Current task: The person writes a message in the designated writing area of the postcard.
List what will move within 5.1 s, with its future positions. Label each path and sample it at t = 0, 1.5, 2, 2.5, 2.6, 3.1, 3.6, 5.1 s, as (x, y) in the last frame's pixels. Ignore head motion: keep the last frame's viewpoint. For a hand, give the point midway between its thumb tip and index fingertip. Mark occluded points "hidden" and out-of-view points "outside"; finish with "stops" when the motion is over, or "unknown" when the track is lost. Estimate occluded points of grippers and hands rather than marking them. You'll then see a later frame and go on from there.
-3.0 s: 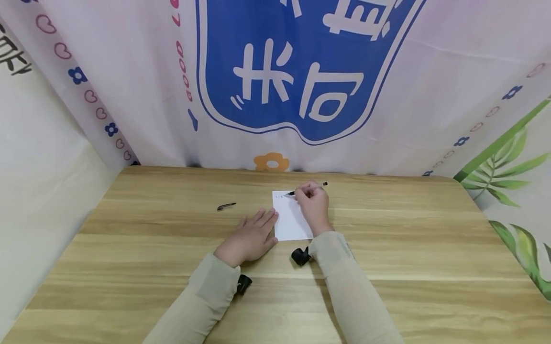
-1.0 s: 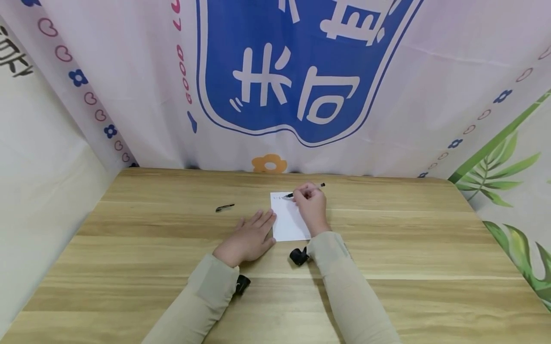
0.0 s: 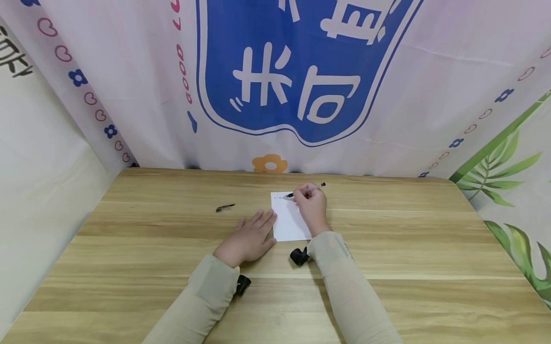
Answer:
pen with black grip: (304, 191) (305, 191) (305, 191) (304, 190) (304, 190) (305, 191) (309, 189) (322, 201)
right hand: (288, 192) (289, 192) (289, 191) (288, 191) (289, 191) (289, 191) (292, 189) (304, 200)

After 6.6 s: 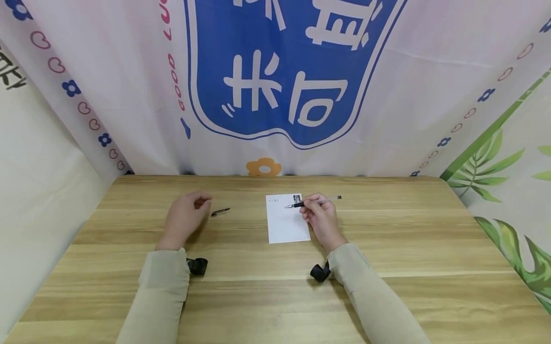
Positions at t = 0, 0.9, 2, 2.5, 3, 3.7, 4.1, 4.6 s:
pen cap with black clip: (220, 211) (220, 211) (221, 210) (228, 211) (246, 210) (261, 214) (267, 215) (271, 215)
left hand: (204, 199) (209, 209) (212, 211) (219, 211) (234, 212) (249, 215) (255, 216) (258, 216)

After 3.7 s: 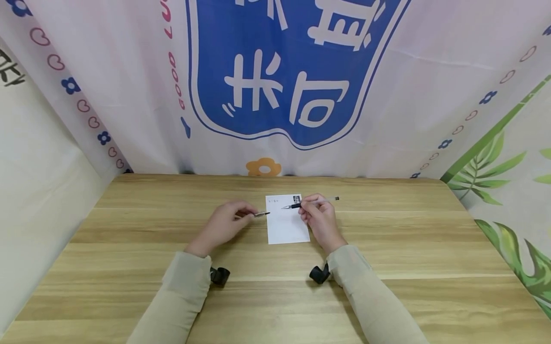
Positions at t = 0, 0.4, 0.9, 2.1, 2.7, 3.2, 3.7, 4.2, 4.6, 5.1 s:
pen with black grip: (310, 204) (307, 205) (305, 205) (301, 209) (301, 208) (301, 209) (301, 210) (302, 211) (302, 211) (297, 213)
pen cap with black clip: (261, 214) (267, 215) (271, 216) (274, 216) (278, 213) (277, 213) (278, 213) (279, 213) (279, 213) (273, 211)
left hand: (249, 215) (255, 217) (258, 217) (261, 215) (264, 217) (262, 216) (262, 216) (263, 216) (263, 216) (259, 210)
right hand: (294, 202) (291, 204) (290, 205) (286, 209) (287, 208) (287, 210) (286, 210) (287, 211) (286, 211) (281, 213)

